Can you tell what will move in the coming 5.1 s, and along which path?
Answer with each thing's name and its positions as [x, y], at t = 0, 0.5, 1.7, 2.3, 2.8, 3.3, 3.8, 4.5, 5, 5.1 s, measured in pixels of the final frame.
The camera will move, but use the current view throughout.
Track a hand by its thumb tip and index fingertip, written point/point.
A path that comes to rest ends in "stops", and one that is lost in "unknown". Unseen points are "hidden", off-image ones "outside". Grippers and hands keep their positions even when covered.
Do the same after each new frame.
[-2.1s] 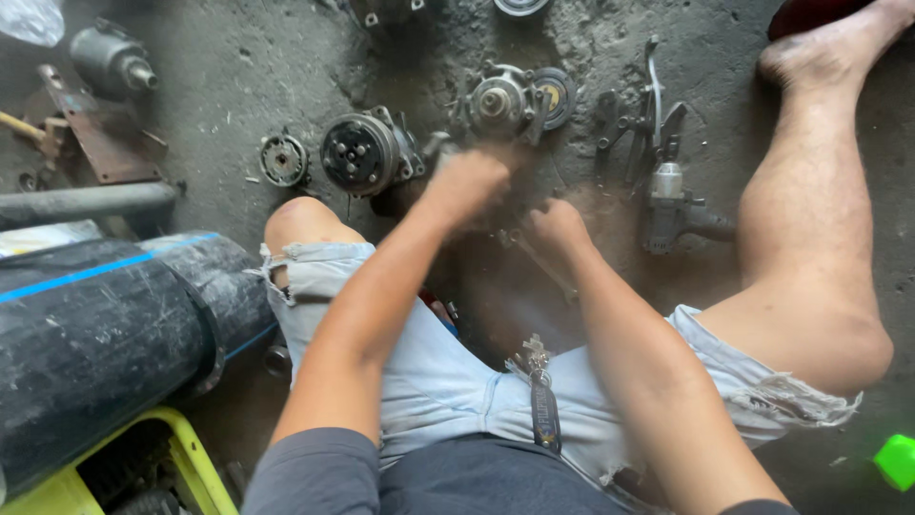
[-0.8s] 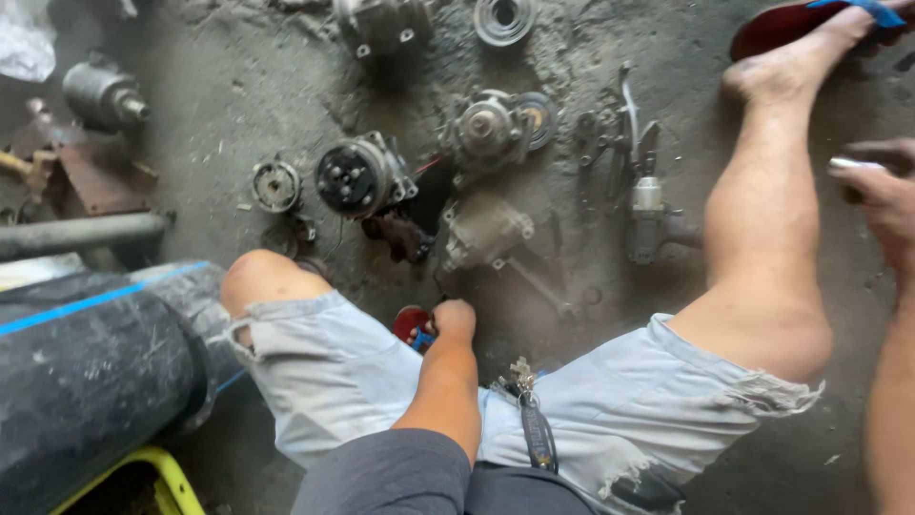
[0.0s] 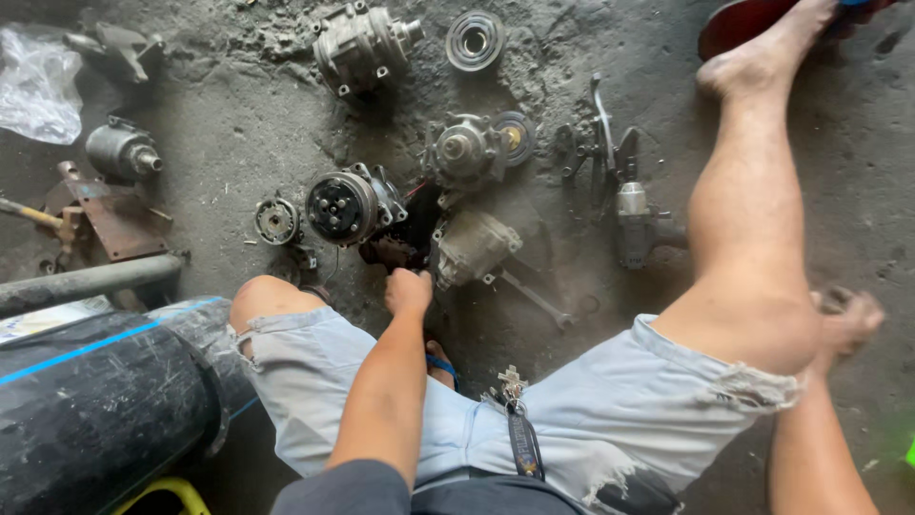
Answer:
cordless impact wrench: [635, 229] [635, 229] [635, 229] [635, 229] [635, 229] [635, 229] [666, 202] [621, 208] [701, 223] [724, 200]
small chrome socket: [833, 300] [653, 208] hidden [541, 235] [504, 193] hidden hidden hidden hidden hidden
left hand: [426, 264]/[406, 269] [649, 196]/[645, 204] [591, 244]/[579, 230] [557, 248]/[553, 230] [482, 153]/[515, 177] [507, 161]/[521, 201] [520, 199]/[526, 190] [579, 195]/[579, 189] [545, 157]/[515, 155] [556, 187]/[528, 177]
right hand: [832, 147]/[850, 116] [812, 232]/[780, 222] [603, 314]/[598, 311] [744, 306]/[766, 300] [888, 211]/[914, 196] [667, 221]/[668, 180] [625, 239]/[629, 212] [626, 273]/[621, 233] [702, 278]/[704, 246] [720, 257]/[723, 236]

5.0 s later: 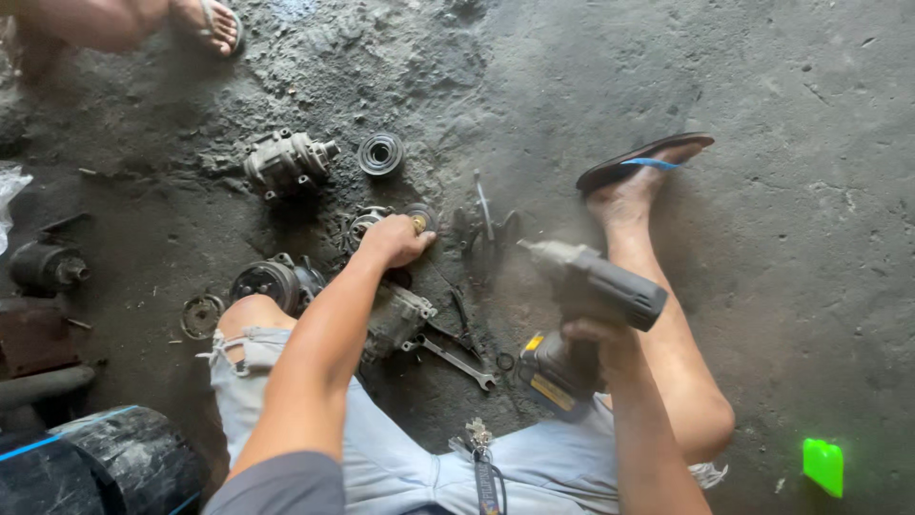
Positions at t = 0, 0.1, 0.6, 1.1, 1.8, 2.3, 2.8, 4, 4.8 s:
cordless impact wrench: [600, 290] [617, 269] [618, 273] [626, 259] [541, 255] [509, 256] [484, 263] [459, 189] [450, 180]
left hand: [443, 243]/[421, 244] [457, 267]/[436, 261] [523, 281]/[523, 283] [526, 287]/[526, 282] [458, 207]/[473, 205] [446, 211]/[452, 226] [397, 235]/[381, 190] [410, 240]/[383, 213] [406, 254]/[381, 223]
right hand: [569, 325]/[567, 299] [579, 306]/[579, 290] [589, 302]/[598, 281] [589, 288]/[593, 273] [525, 295]/[526, 273] [490, 300]/[485, 293] [471, 301]/[464, 274] [444, 224]/[439, 211] [441, 215]/[444, 207]

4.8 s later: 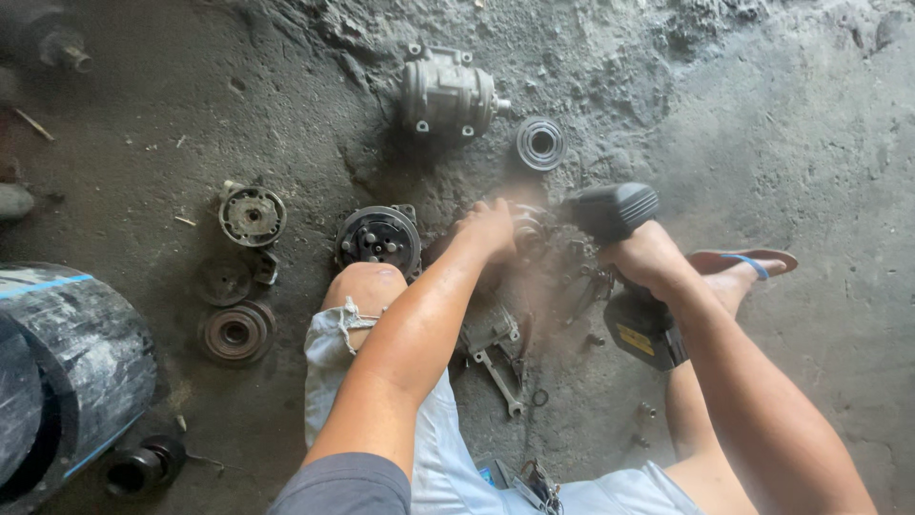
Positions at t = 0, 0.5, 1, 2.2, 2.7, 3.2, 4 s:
cordless impact wrench: [609, 217] [600, 217] [599, 210] [555, 207] [556, 208] [531, 209] [519, 217]
left hand: [516, 258]/[495, 205] [507, 250]/[495, 206] [518, 255]/[483, 184] [518, 254]/[487, 196] [525, 244]/[513, 200] [520, 193]/[533, 201] [513, 187]/[528, 208]
right hand: [602, 257]/[602, 248] [590, 256]/[588, 240] [600, 251]/[602, 242] [548, 234]/[535, 203] [563, 250]/[557, 229] [514, 249]/[526, 232] [507, 248]/[529, 239]

